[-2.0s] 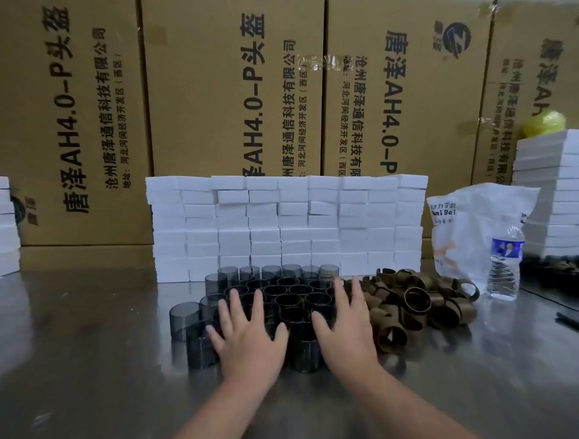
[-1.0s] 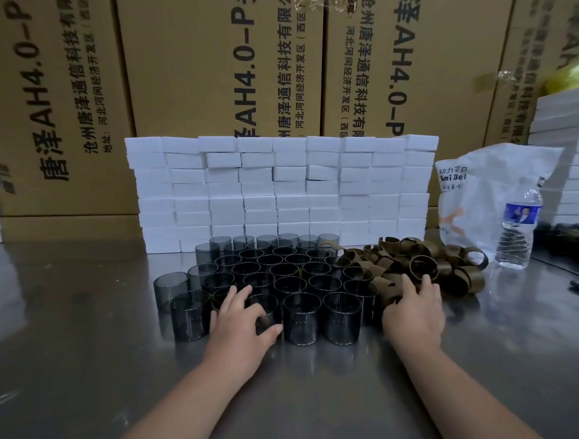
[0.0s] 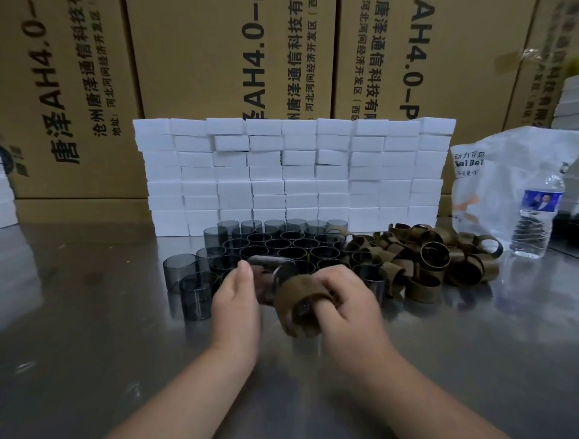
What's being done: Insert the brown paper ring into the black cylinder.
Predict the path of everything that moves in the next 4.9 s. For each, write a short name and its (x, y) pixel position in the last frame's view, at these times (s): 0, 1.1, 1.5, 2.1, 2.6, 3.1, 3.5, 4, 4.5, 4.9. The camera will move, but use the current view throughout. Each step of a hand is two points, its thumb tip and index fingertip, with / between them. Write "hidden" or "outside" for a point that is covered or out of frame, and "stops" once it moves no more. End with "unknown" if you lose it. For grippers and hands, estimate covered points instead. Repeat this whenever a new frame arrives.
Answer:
smoky black glass cylinder: (270, 280) (305, 279) (296, 279) (291, 273) (295, 271) (295, 275) stops
brown paper ring: (303, 305) (311, 289) (297, 285) (280, 279) (296, 278) (289, 275) (294, 277) (295, 270) stops
left hand: (239, 259)/(267, 272) (310, 298)/(293, 246) (276, 277)/(283, 244) (252, 274)/(259, 245) (268, 272)/(270, 247) (257, 268)/(267, 251) (269, 271)/(273, 249) (262, 265)/(279, 282) (261, 265)/(273, 282) (261, 265)/(270, 286)
right hand: (313, 291)/(300, 294) (321, 286)/(308, 254) (288, 288)/(309, 246) (278, 297)/(307, 243) (276, 309)/(306, 241) (282, 301)/(312, 245) (283, 299)/(308, 255) (299, 299)/(310, 252) (302, 296)/(303, 254) (301, 290)/(306, 257)

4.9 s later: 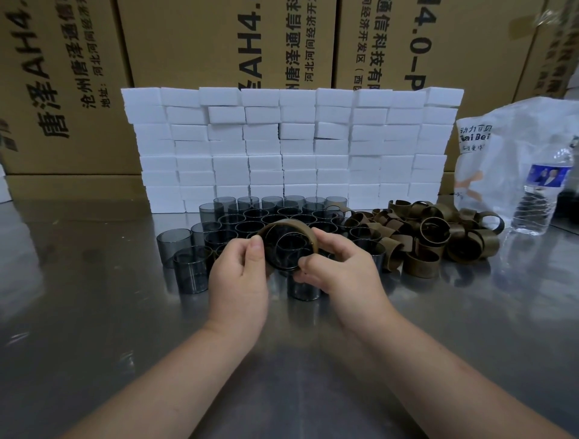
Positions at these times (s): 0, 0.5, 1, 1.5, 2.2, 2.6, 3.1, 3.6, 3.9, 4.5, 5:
smoky black glass cylinder: (289, 246) (290, 249) (287, 251) (295, 269) (277, 297) (303, 286) (303, 287) (302, 291) stops
brown paper ring: (289, 241) (290, 243) (287, 248) (295, 262) (279, 313) (303, 288) (304, 291) (302, 292) stops
left hand: (254, 236)/(264, 258) (252, 231)/(262, 261) (252, 232)/(267, 226) (268, 246)/(294, 245) (241, 239)/(268, 271) (279, 254)/(295, 267) (288, 256)/(304, 261) (289, 256)/(293, 276) (288, 254)/(282, 277) (289, 252)/(283, 283) (286, 252)/(299, 287)
right hand: (296, 262)/(302, 229) (297, 258)/(300, 229) (297, 249)/(315, 225) (315, 235)/(290, 249) (282, 268)/(277, 281) (316, 243)/(291, 262) (316, 246)/(301, 267) (320, 245)/(307, 277) (317, 245)/(310, 277) (316, 241)/(312, 278) (311, 242)/(314, 280)

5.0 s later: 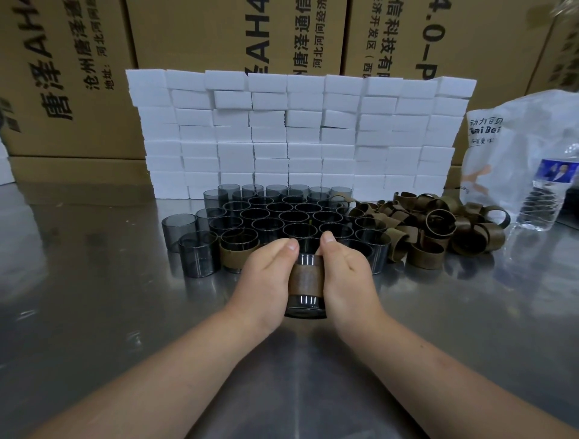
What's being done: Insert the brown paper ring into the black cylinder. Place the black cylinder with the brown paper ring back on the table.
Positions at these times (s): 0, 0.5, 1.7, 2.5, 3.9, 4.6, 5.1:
smoky black glass cylinder: (306, 279) (277, 271) hidden hidden hidden hidden hidden
brown paper ring: (306, 280) (282, 267) hidden hidden hidden hidden hidden
smoky black glass cylinder: hidden (312, 262) (312, 264) (312, 258) (281, 231) (296, 226) (291, 232)
brown paper ring: (396, 244) (396, 244) (396, 244) (393, 244) (305, 262) (313, 244) (293, 241)
left hand: (293, 238)/(306, 273) (266, 236)/(264, 260) (322, 289)/(317, 225) (325, 281)/(302, 212) (279, 236)/(267, 208) (321, 260)/(278, 201) (274, 233)/(269, 203)
right hand: (319, 229)/(320, 267) (361, 223)/(345, 233) (327, 246)/(318, 237) (405, 263)/(388, 225) (314, 246)/(295, 225) (324, 237)/(302, 239) (295, 246)/(293, 227)

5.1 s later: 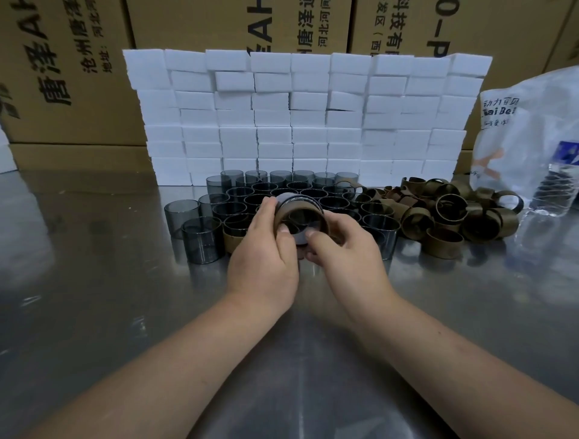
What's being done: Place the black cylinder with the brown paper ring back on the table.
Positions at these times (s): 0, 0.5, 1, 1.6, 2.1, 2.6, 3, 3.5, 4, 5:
smoky black glass cylinder: (298, 216) (301, 220) (300, 225) (300, 225) (301, 228) (308, 228) (310, 235) (319, 255) (318, 254) (324, 247)
brown paper ring: (300, 224) (301, 223) (300, 219) (300, 214) (302, 221) (307, 218) (306, 223) (313, 248) (311, 248) (317, 253)
left hand: (280, 217)/(275, 186) (277, 212)/(277, 189) (281, 206)/(294, 199) (272, 201)/(287, 205) (276, 200)/(306, 209) (286, 205)/(306, 203) (291, 221)/(299, 195) (299, 233)/(299, 235) (296, 223)/(296, 239) (294, 222)/(300, 204)
right hand: (303, 231)/(299, 212) (306, 242)/(296, 220) (312, 233)/(307, 220) (301, 213)/(299, 214) (312, 218)/(310, 207) (314, 214)/(304, 202) (317, 233)/(305, 208) (321, 216)/(315, 235) (320, 218)/(318, 242) (310, 243)/(325, 242)

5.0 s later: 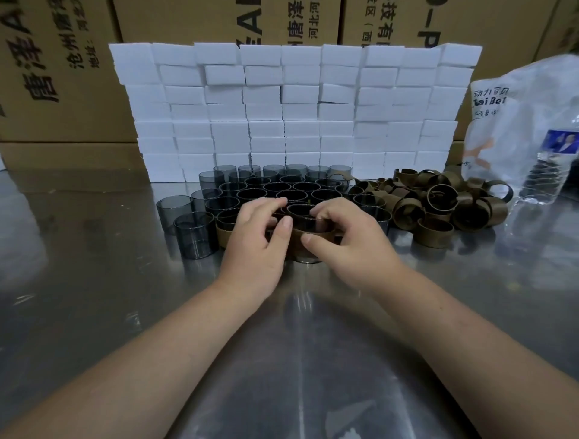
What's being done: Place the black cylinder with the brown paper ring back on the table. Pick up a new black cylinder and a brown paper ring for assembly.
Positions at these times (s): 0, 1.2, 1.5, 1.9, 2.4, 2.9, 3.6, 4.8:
smoky black glass cylinder: (351, 234) hidden hidden (355, 239) (361, 216) (302, 218) (277, 209) (287, 216)
brown paper ring: (433, 233) (433, 233) (433, 233) (433, 233) (433, 233) (433, 233) (427, 226) (334, 203)
left hand: (285, 215)/(291, 196) (298, 244)/(295, 217) (297, 245)/(296, 221) (299, 245)/(297, 223) (299, 244)/(291, 214) (326, 245)/(285, 175) (302, 227)/(273, 199) (308, 237)/(282, 201)
right hand: (301, 235)/(315, 233) (317, 226)/(320, 213) (339, 211)/(328, 191) (375, 232)/(363, 216) (351, 211)/(360, 210) (332, 192)/(315, 223) (405, 236)/(411, 227) (337, 196)/(331, 178)

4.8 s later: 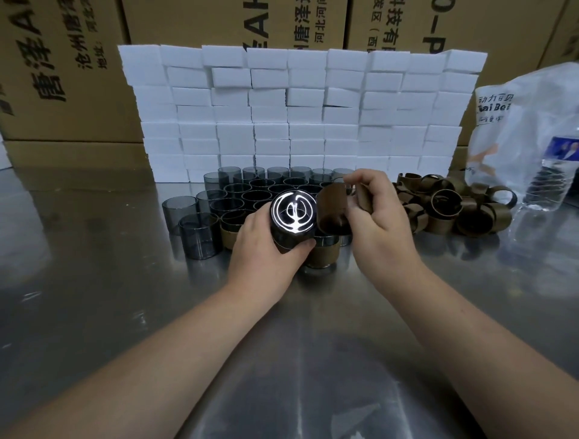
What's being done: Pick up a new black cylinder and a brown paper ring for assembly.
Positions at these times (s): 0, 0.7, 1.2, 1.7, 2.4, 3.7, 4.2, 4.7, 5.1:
smoky black glass cylinder: (293, 218) (291, 217) (281, 213) (291, 214) (299, 214) (303, 206) (301, 210) (302, 211) (292, 208)
brown paper ring: (342, 207) (332, 218) (331, 204) (319, 219) (306, 222) (300, 212) (297, 210) (303, 211) (293, 207)
left hand: (314, 240)/(288, 204) (314, 236)/(286, 204) (292, 231)/(257, 188) (295, 238)/(273, 177) (288, 228)/(270, 181) (281, 200)/(285, 182) (275, 197)/(279, 184) (280, 199)/(283, 195) (283, 198)/(266, 169)
right hand: (344, 199)/(339, 181) (314, 220)/(310, 216) (318, 215)/(303, 225) (308, 237)/(279, 232) (294, 240)/(278, 233) (308, 240)/(293, 220) (308, 239)/(298, 230) (306, 237)/(293, 220) (294, 235)/(293, 204)

